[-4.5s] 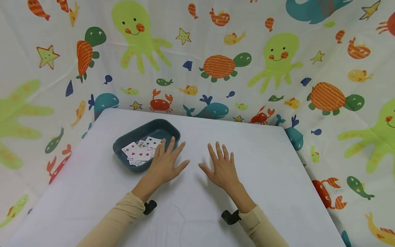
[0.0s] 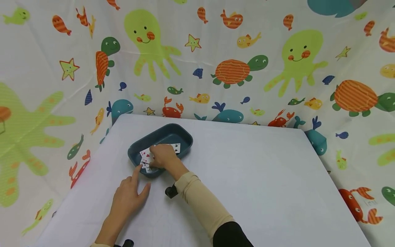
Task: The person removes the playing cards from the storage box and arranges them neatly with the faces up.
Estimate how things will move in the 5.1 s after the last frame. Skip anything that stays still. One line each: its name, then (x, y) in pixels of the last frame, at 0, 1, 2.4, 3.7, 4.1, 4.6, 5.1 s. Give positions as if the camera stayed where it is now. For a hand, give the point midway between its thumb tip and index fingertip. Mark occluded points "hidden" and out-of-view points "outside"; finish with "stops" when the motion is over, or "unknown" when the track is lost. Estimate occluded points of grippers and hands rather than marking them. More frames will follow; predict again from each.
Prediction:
three of hearts card: (149, 157) (162, 143) (207, 147) (202, 153) stops
five of spades card: (175, 148) (175, 148) (175, 148) (175, 148) (175, 148) (169, 146) (166, 148)
right hand: (147, 159) (159, 145) (203, 150) (198, 136) (179, 135) (164, 139) (161, 139)

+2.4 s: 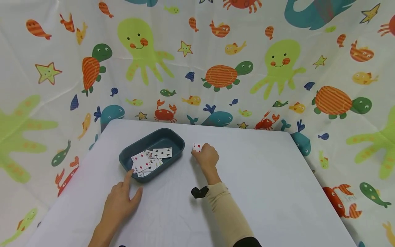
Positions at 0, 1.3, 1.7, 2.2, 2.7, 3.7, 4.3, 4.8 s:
five of spades card: (163, 152) (163, 152) (163, 152) (161, 149) (157, 151) (157, 150) (154, 143) (157, 140)
right hand: (194, 152) (189, 139) (170, 138) (156, 142) (152, 142) (154, 147) (150, 143) (152, 140)

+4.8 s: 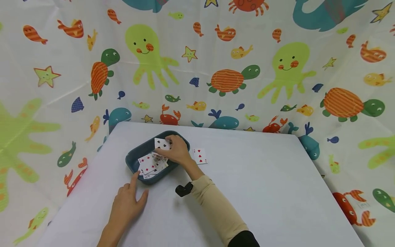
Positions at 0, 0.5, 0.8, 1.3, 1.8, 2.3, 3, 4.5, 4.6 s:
five of spades card: (163, 144) (181, 139) (190, 140) (201, 150) (210, 159) (213, 159) (216, 158) (213, 154) (213, 154)
right hand: (158, 145) (174, 140) (184, 139) (198, 149) (206, 160) (209, 161) (205, 159) (199, 139) (196, 138)

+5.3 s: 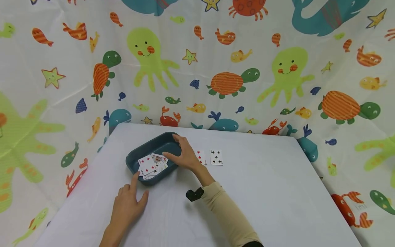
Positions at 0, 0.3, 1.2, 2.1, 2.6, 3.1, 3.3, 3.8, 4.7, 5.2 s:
four of diamonds card: (147, 164) (147, 164) (147, 163) (144, 162) (145, 162) (144, 156) (145, 154) (155, 151) (194, 147) (219, 153)
right hand: (165, 144) (156, 148) (140, 158) (140, 164) (140, 164) (139, 158) (139, 155) (149, 153) (186, 149) (214, 154)

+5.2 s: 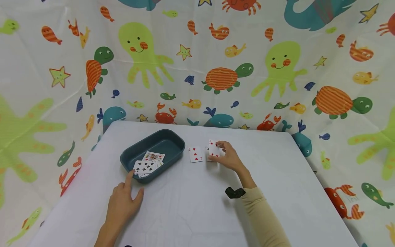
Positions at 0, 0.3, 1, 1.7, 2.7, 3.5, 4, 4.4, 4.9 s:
four of diamonds card: (214, 149) (224, 151) (226, 154) stops
right hand: (209, 150) (219, 153) (221, 156) (221, 154) (193, 145) (153, 151) (142, 154) (141, 151) (135, 159)

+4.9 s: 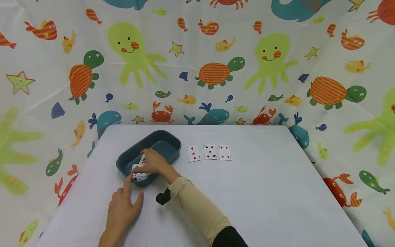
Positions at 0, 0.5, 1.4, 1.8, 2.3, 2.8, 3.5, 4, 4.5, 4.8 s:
seven of spades card: (139, 169) (138, 169) (137, 172) (137, 168) (137, 169) (136, 168) (137, 160) (148, 148) (166, 146) (185, 145)
right hand: (132, 162) (132, 168) (133, 173) (131, 169) (131, 170) (129, 168) (130, 161) (142, 148) (160, 143) (178, 139)

